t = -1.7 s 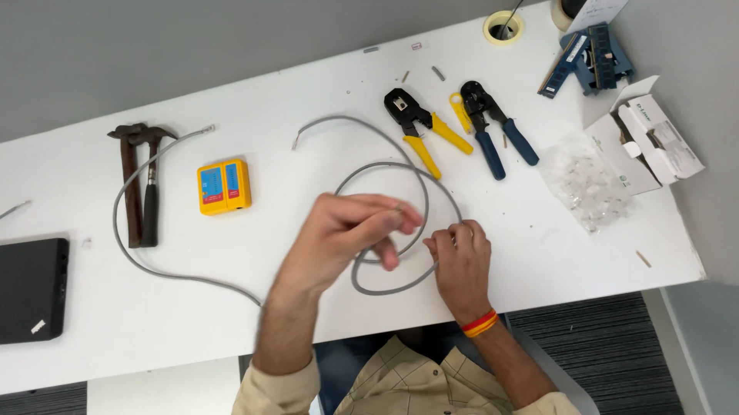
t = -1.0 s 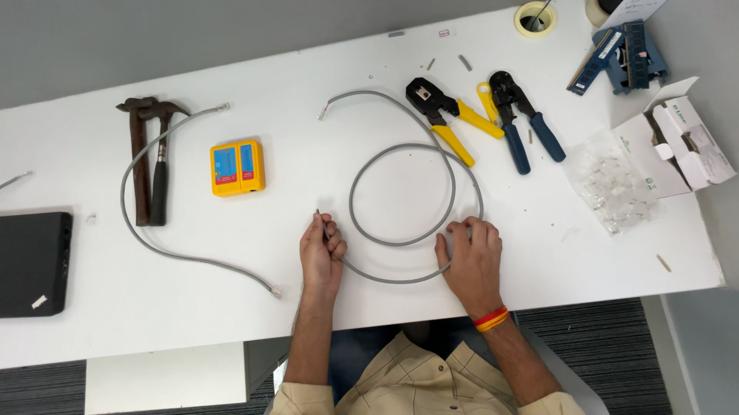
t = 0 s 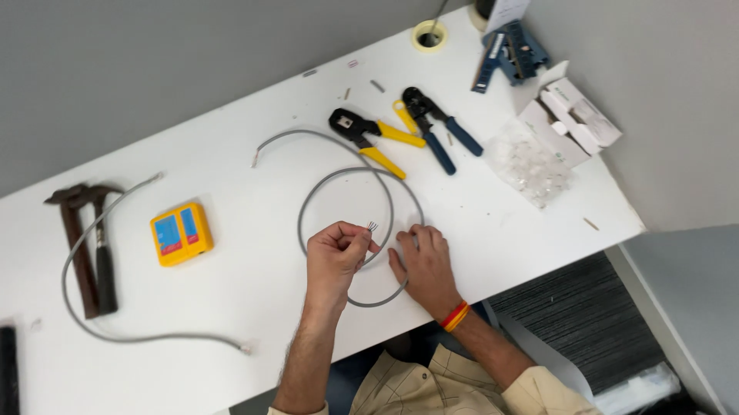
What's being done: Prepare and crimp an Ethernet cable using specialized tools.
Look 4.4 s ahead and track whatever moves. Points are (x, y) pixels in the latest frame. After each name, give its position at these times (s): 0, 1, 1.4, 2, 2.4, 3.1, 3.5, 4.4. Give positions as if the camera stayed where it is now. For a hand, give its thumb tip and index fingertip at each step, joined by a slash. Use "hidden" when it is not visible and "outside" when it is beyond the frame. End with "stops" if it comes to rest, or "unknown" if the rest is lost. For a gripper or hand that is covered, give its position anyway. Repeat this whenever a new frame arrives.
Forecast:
long coiled grey Ethernet cable: (350, 171) (390, 175) (387, 186) (374, 191) (373, 187) (389, 172) (390, 172) (384, 173)
white cardboard connector box: (568, 119) (594, 89) (594, 82) (605, 74) (605, 73) (603, 88) (602, 92) (596, 92)
left hand: (366, 231)/(370, 238) (390, 200)/(384, 204) (384, 212)/(378, 216) (361, 214)/(354, 219) (354, 208)/(348, 215) (367, 193)/(362, 200) stops
right hand: (392, 254)/(401, 236) (594, 118)/(597, 108) (581, 102)/(571, 87) (624, 93)/(619, 89) (626, 94)/(622, 87) (593, 107)/(585, 98) (535, 159)/(542, 140) (592, 121)/(588, 118)

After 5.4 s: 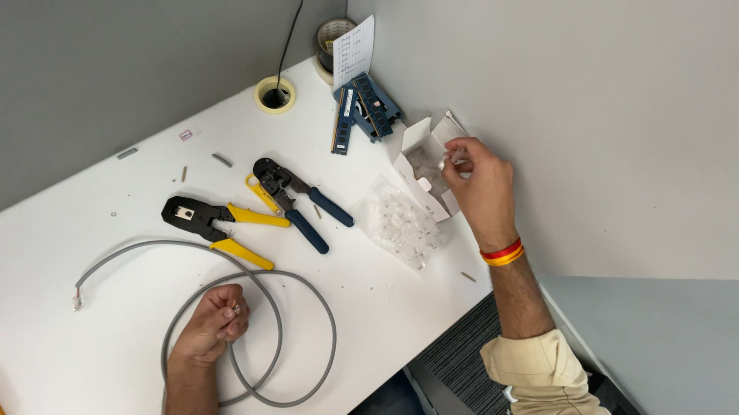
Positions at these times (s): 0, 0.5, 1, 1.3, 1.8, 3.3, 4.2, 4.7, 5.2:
long coiled grey Ethernet cable: (248, 272) (236, 271) (209, 289) (229, 276) (239, 266) (258, 254) stops
white cardboard connector box: (432, 165) (360, 247) (360, 247) (360, 247) (360, 247) (461, 133) stops
clear RJ45 connector: (446, 160) (407, 142) (379, 245) (336, 411) (429, 322) hidden hidden hidden hidden
left hand: (234, 306)/(229, 311) (232, 299)/(228, 302) (227, 307)/(224, 310) (243, 297)/(240, 301) (251, 290)/(246, 294) (260, 288)/(250, 294) (257, 291)/(247, 298) (259, 290)/(251, 295) (261, 287)/(249, 293)
right hand: (446, 163)/(449, 144) (402, 150)/(382, 124) unknown

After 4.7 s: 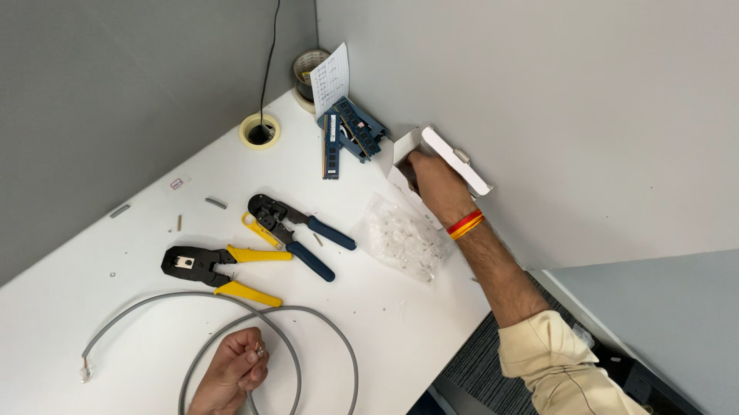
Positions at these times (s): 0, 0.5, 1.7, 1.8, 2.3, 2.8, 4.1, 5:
long coiled grey Ethernet cable: (256, 312) (258, 311) (243, 323) (250, 340) (240, 393) (228, 378) (205, 351) (200, 349)
white cardboard connector box: (434, 169) (435, 168) (420, 183) stops
clear RJ45 connector: hidden hidden (370, 258) (356, 325) outside (219, 333) (207, 346) hidden
left hand: (262, 347)/(255, 354) (265, 344)/(253, 352) (248, 341)/(245, 345) (239, 353)/(236, 359) (221, 396)/(220, 406) (209, 381)/(209, 392) (203, 356)/(200, 363) (200, 350)/(203, 353)
right hand: (419, 172)/(412, 164) (427, 172)/(421, 166) (379, 266)/(365, 240) (372, 328)/(347, 302) outside (219, 331)/(214, 326) (209, 352)/(200, 343) (202, 348)/(202, 343)

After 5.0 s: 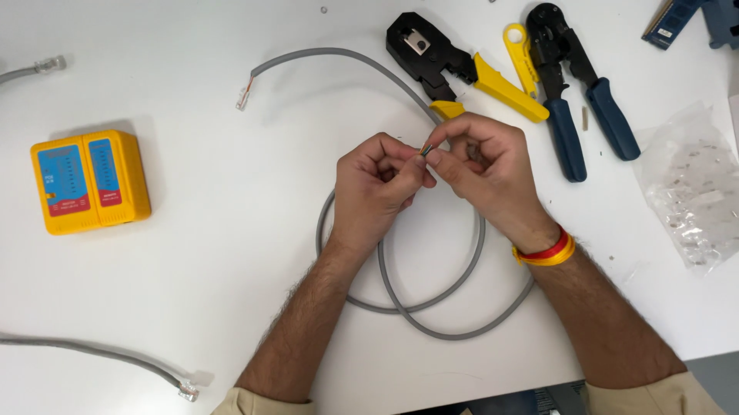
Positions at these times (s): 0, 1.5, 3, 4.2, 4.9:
left hand: (420, 157)/(418, 162) (406, 150)/(406, 155) (406, 162)/(421, 157) (404, 158)/(414, 157) (404, 154)/(416, 158)

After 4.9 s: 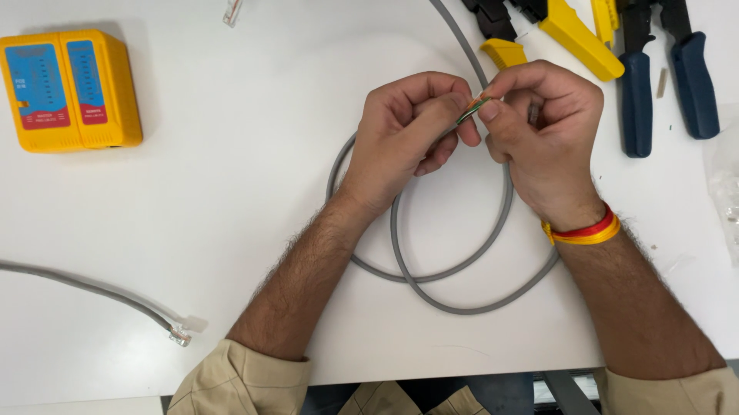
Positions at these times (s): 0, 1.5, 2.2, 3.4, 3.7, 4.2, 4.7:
long coiled grey Ethernet cable: (466, 115) (468, 114) (472, 112) (462, 109) (464, 98) (453, 114) (460, 95)
left hand: (460, 99)/(473, 106) (459, 96)/(474, 103) (465, 107)/(472, 110) (453, 97)/(466, 98) (452, 94)/(466, 102) (450, 89)/(470, 100) (456, 77)/(466, 89)
right hand: (486, 102)/(487, 101) (484, 102)/(489, 105) (482, 106)/(486, 102) (473, 105)/(476, 100) (469, 108)/(474, 97) (473, 110)/(474, 106) (477, 92)/(483, 92)

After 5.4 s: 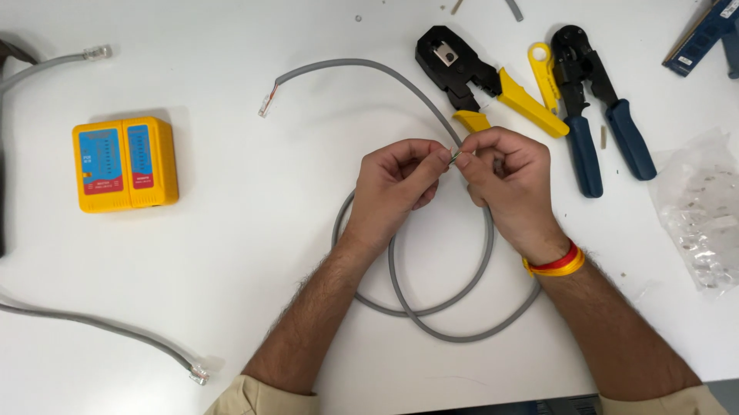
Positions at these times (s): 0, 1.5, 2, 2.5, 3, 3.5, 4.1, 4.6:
long coiled grey Ethernet cable: (451, 159) (444, 164) (446, 162) (429, 165) (420, 166) (414, 169) stops
left hand: (443, 154)/(451, 157) (434, 155)/(445, 160) (437, 152)/(447, 158) (415, 155)/(426, 160) (401, 157)/(413, 162) (395, 158)/(405, 165) stops
right hand: (459, 158)/(459, 158) (452, 164)/(453, 162) (460, 163)/(456, 159) (447, 177)/(449, 169) (448, 184)/(449, 175) (444, 186)/(446, 179) stops

